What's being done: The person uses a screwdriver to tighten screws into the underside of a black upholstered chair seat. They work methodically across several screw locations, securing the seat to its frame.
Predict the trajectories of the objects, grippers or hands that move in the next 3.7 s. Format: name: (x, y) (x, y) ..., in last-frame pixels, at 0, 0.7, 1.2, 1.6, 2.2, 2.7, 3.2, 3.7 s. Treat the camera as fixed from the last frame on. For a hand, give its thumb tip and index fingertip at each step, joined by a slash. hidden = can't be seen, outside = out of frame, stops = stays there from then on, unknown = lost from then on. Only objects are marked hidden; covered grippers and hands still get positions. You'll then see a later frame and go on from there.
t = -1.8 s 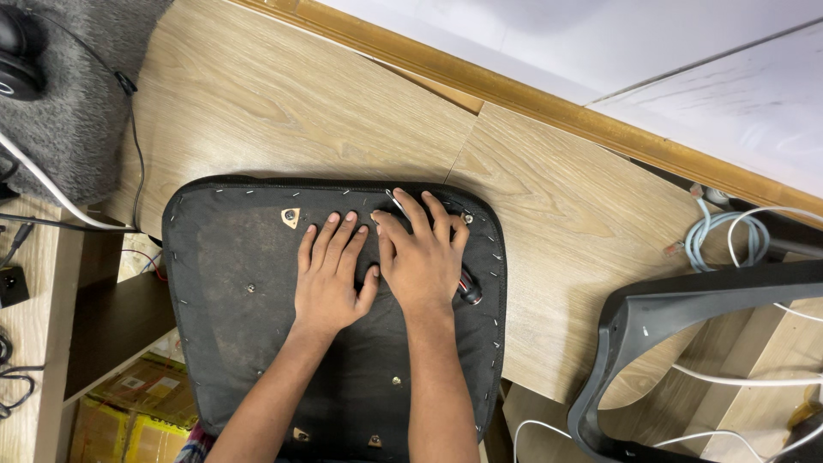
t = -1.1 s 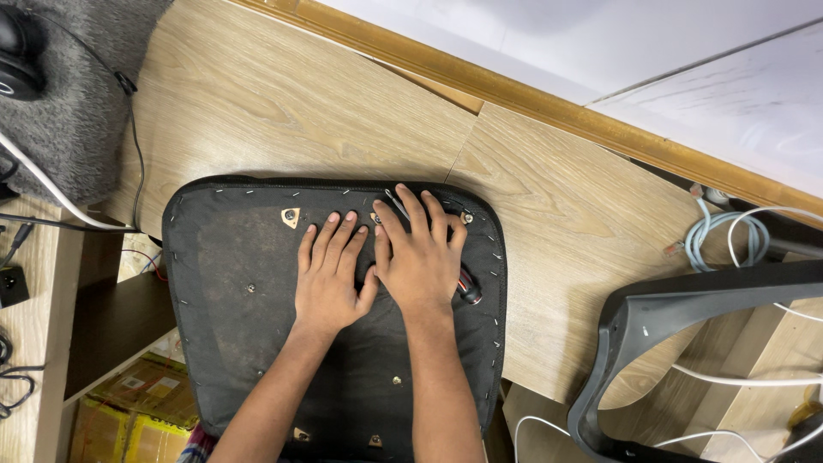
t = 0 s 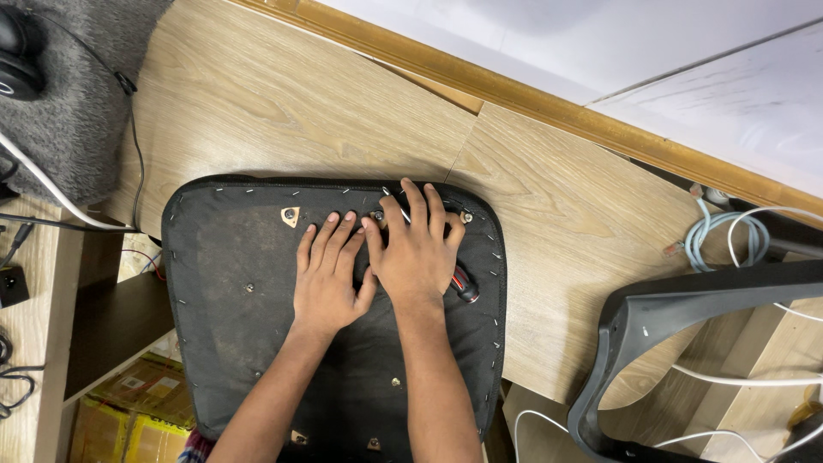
black upholstered chair seat: (336, 320) (331, 323) (341, 341) (346, 342) stops
red and black screwdriver: (460, 280) (462, 279) (472, 319) (479, 317) (486, 317) (475, 315) (478, 317) (471, 314)
small metal screw: (377, 216) (390, 237) (399, 251) stops
left hand: (370, 266)/(360, 229) (370, 269)/(360, 233) (382, 295)/(376, 261) (384, 296)/(380, 264) stops
right hand: (370, 220)/(386, 200) (372, 220)/(384, 189) (395, 256)/(405, 221) (396, 254)/(409, 223) (397, 254)/(410, 226) (391, 248)/(410, 224) (395, 255)/(404, 246) (392, 249)/(411, 237)

